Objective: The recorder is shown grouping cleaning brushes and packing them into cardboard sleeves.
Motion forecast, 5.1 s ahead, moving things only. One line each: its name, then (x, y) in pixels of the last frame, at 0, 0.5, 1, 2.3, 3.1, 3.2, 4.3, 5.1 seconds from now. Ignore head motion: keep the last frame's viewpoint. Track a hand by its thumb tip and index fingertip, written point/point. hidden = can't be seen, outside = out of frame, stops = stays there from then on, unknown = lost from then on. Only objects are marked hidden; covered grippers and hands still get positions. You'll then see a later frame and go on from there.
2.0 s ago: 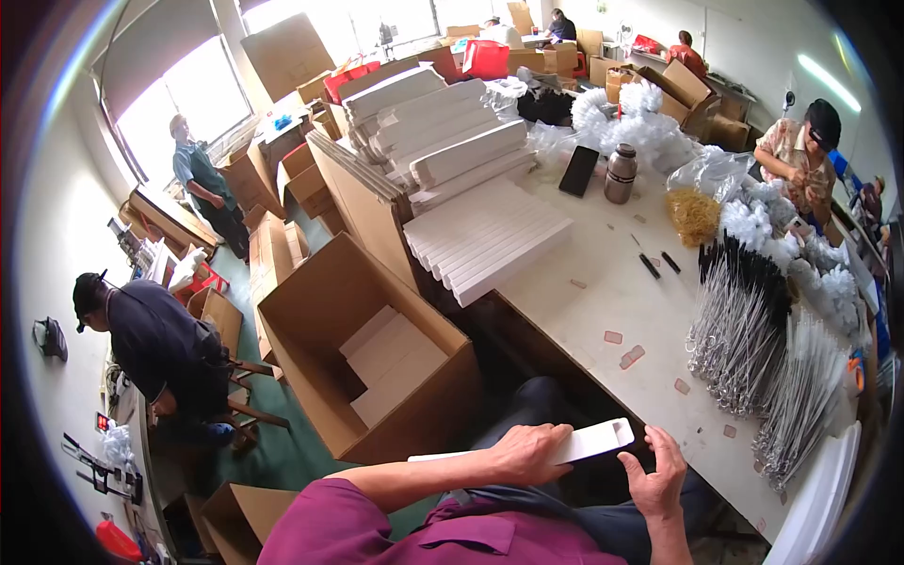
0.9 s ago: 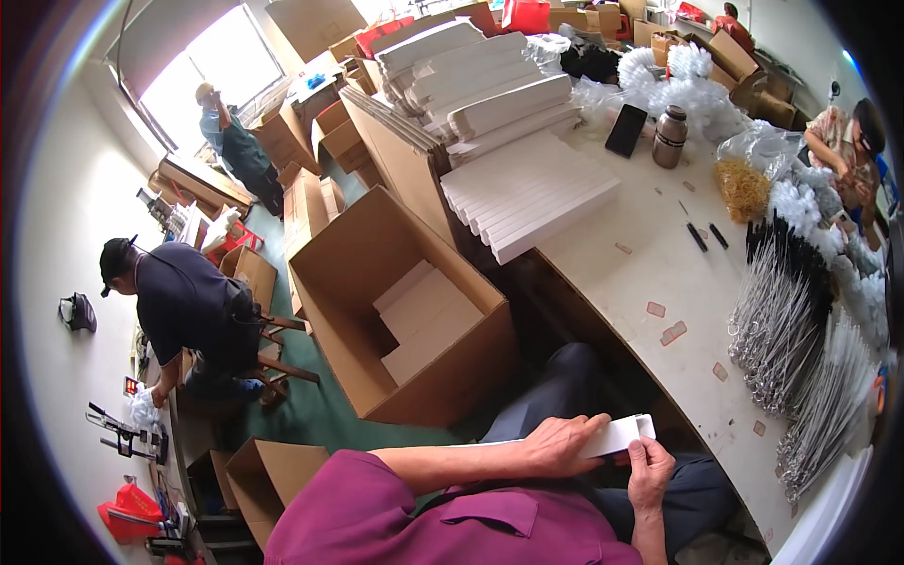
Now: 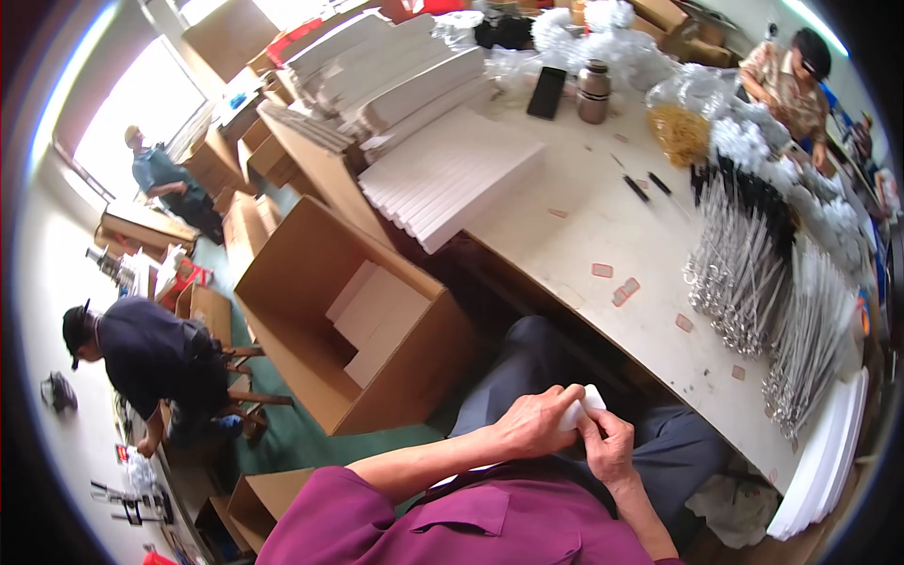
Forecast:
long white cardboard sleeve: (572, 415) (575, 412) (570, 414) (535, 418) (571, 419) (571, 418) (598, 260) (607, 252)
left hand: (573, 430)/(578, 397) (573, 429)/(571, 398) (572, 428)/(565, 388) (567, 433)/(576, 396) (569, 433)/(574, 395) (570, 433)/(574, 395) (604, 211)/(575, 193) (673, 252)/(670, 260)
right hand: (581, 415)/(582, 414) (586, 412)/(593, 394) (579, 406)/(573, 410) (597, 402)/(598, 414) (576, 423)/(590, 397) (576, 424)/(590, 397) (689, 369)/(692, 366) (684, 370)/(689, 366)

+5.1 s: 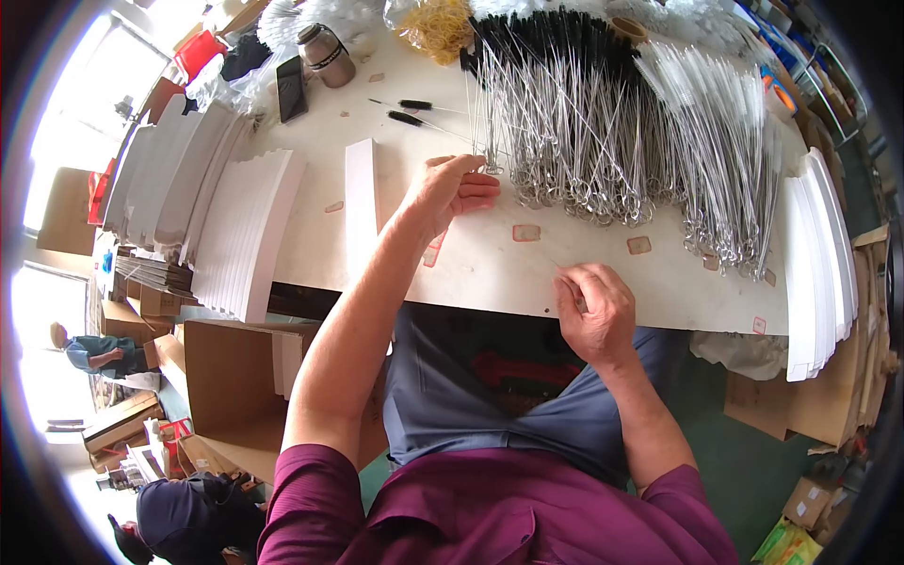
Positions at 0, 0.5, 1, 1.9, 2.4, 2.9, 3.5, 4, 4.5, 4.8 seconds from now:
bunch of black-bristled wire brushes: (480, 106) (474, 104) (476, 104) (477, 85) (393, 119) (491, 195) (627, 203) (641, 259) (665, 257) (659, 251)
left hand: (477, 160)/(484, 168) (477, 158)/(483, 163) (469, 151)/(473, 164) (472, 125)/(482, 137) (379, 179)/(394, 198) (449, 287)/(474, 296) (491, 265)/(497, 268) (566, 128)/(541, 124) (544, 150)/(534, 159) (540, 302)/(554, 314)
right hand: (563, 282)/(566, 275) (555, 257)/(558, 244) (514, 168)/(513, 147) (510, 134)/(507, 109) (507, 137)/(509, 107) (500, 176)/(467, 182) (601, 183)/(574, 211) (620, 252)/(597, 273) (656, 231)/(620, 247) (678, 205)/(631, 213)

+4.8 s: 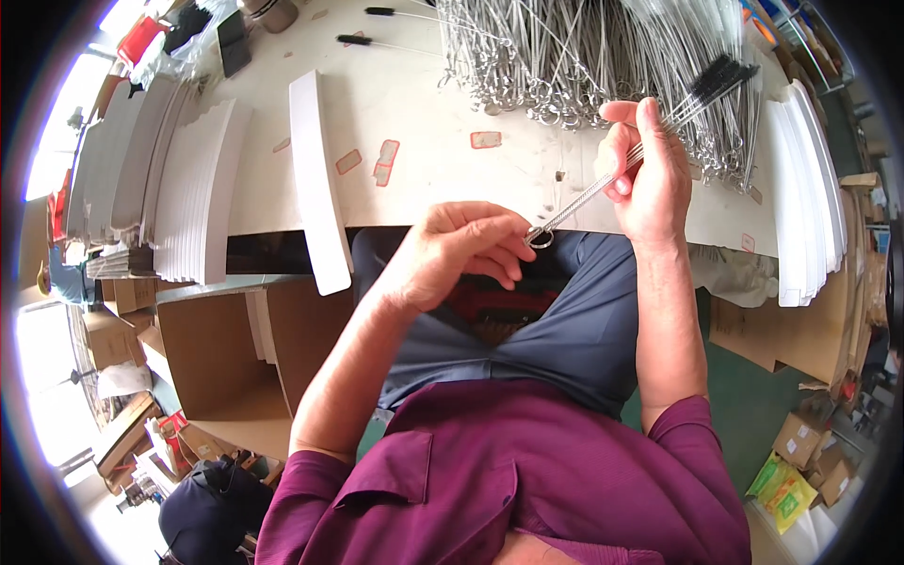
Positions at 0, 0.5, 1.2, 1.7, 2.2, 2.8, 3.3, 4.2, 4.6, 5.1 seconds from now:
bunch of black-bristled wire brushes: (636, 153) (604, 185) (570, 174) (547, 167) (568, 137) (605, 135) (714, 183) (737, 198) (727, 192) (784, 223)
left hand: (505, 215)/(523, 229) (480, 243)/(511, 255) (435, 250)/(459, 276) (475, 270)/(474, 294) (496, 262)/(496, 277) (527, 299)/(534, 297) (484, 225)/(487, 224) (684, 134)/(670, 134) (681, 135)/(671, 140) (667, 108)/(655, 108)
right hand: (652, 103)/(599, 113) (651, 126)/(603, 121) (611, 106)/(553, 107) (573, 102)/(516, 118) (602, 79)/(556, 103) (631, 118)/(560, 139) (711, 194)/(693, 191) (739, 197)/(720, 187) (728, 194)/(709, 188) (784, 219)/(766, 209)

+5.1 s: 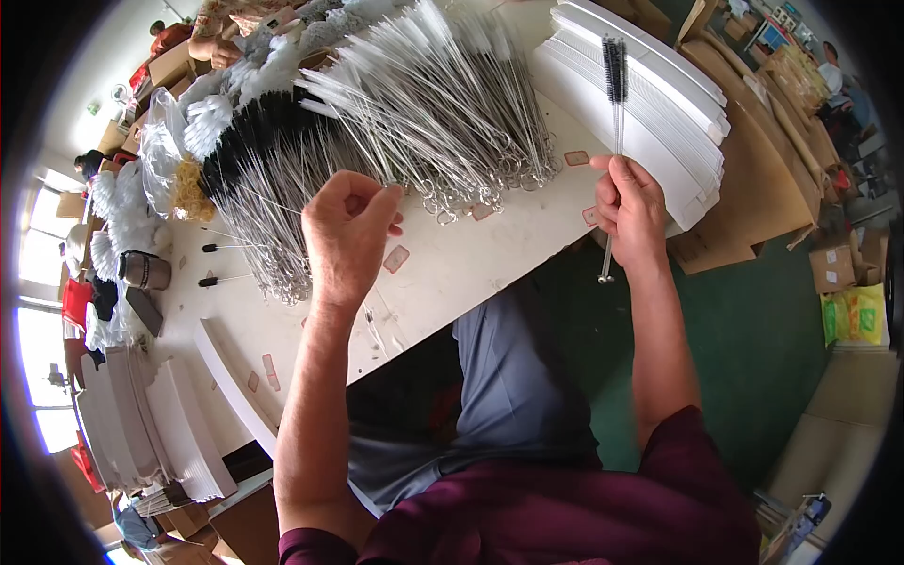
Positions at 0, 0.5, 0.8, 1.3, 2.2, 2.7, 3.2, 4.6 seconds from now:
bunch of black-bristled wire brushes: (617, 158) (569, 153) (550, 154) (545, 152) (528, 193) (437, 235) (404, 273) (292, 380)
bunch of white-bristled wire brushes: hidden (478, 116) (505, 118) (508, 125) (485, 241) (407, 284) (328, 333) (292, 413)
left hand: (397, 190)/(390, 199) (506, 196)/(501, 180) (522, 187)/(519, 168) (533, 171)/(542, 187) (437, 316)/(431, 340) (383, 387)/(396, 371) (276, 408)/(284, 405) (196, 379)/(205, 376)
right hand: (613, 156)/(590, 163) (549, 184)/(556, 178) (540, 189)/(546, 181) (533, 199)/(534, 204) (517, 168)/(488, 172) (427, 199)/(394, 208) (390, 255)/(368, 265) (314, 402)/(324, 423)

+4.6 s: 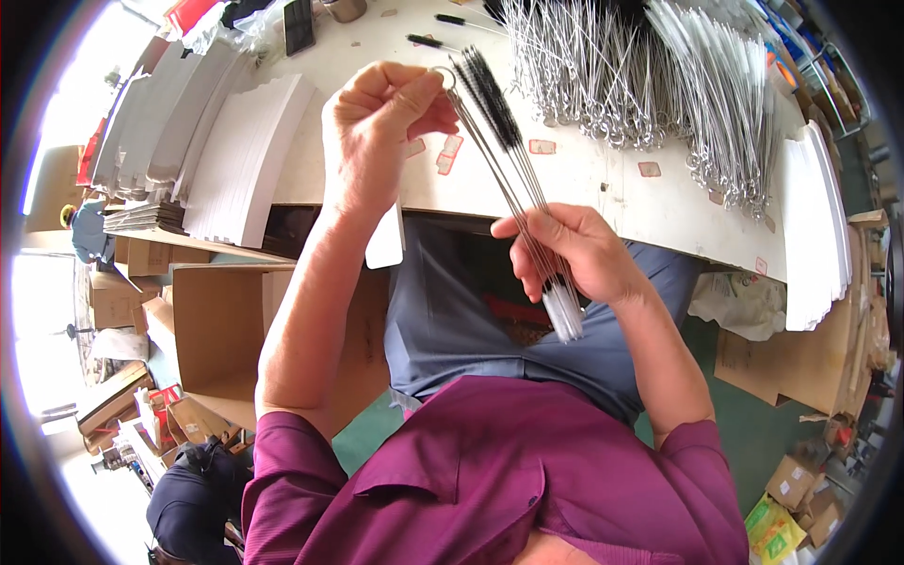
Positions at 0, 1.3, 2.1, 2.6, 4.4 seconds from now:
long white cardboard sleeve: (384, 233) (389, 159) (360, 151) (348, 156) (424, 294)
bunch of black-bristled wire brushes: (525, 172) (543, 225) (511, 285) (502, 279) (553, 293)
bunch of white-bristled wire brushes: (508, 198) (553, 237) (526, 299) (532, 301) (555, 300)
left hand: (434, 76)/(441, 86) (406, 204)/(368, 189) (404, 171)/(415, 154) (392, 166)/(409, 155) (491, 319)/(505, 266)
right hand: (536, 208)/(503, 236) (558, 241)/(544, 269) (536, 303)/(536, 330) (541, 297)/(541, 339) (536, 326)/(534, 293)

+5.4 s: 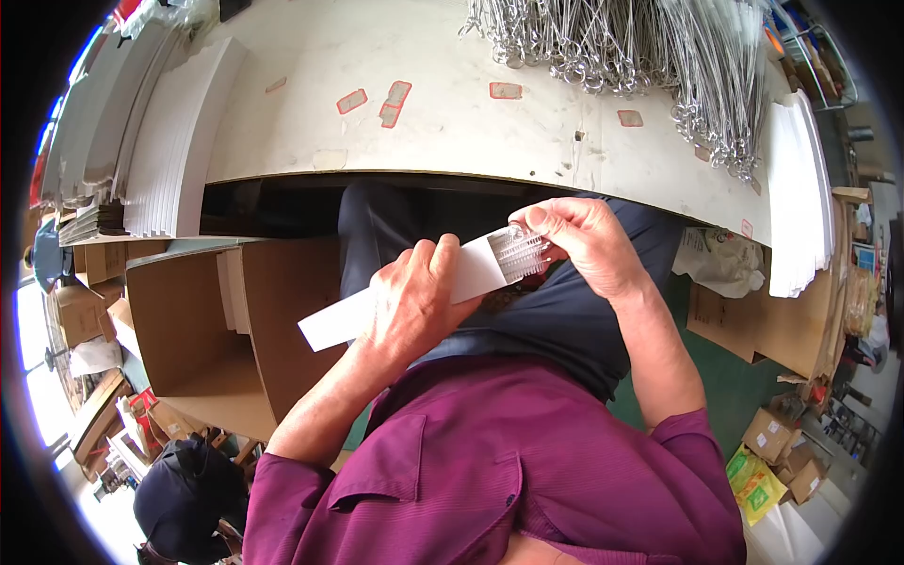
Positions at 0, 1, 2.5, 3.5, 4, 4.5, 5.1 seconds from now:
long white cardboard sleeve: (412, 294) (408, 299) (417, 300) (434, 302) (466, 279) (473, 275) (464, 269)
left hand: (473, 291)/(453, 245) (461, 293)/(451, 248) (482, 292)/(444, 245) (494, 292)/(481, 240) (495, 287)/(464, 237) (496, 288)/(466, 245) (481, 280)/(457, 237)
right hand: (534, 203)/(514, 224) (530, 226)/(524, 225) (500, 275)/(504, 236) (513, 260)/(506, 245) (488, 264)/(490, 263) (488, 251)/(491, 258) (469, 278)/(473, 238)

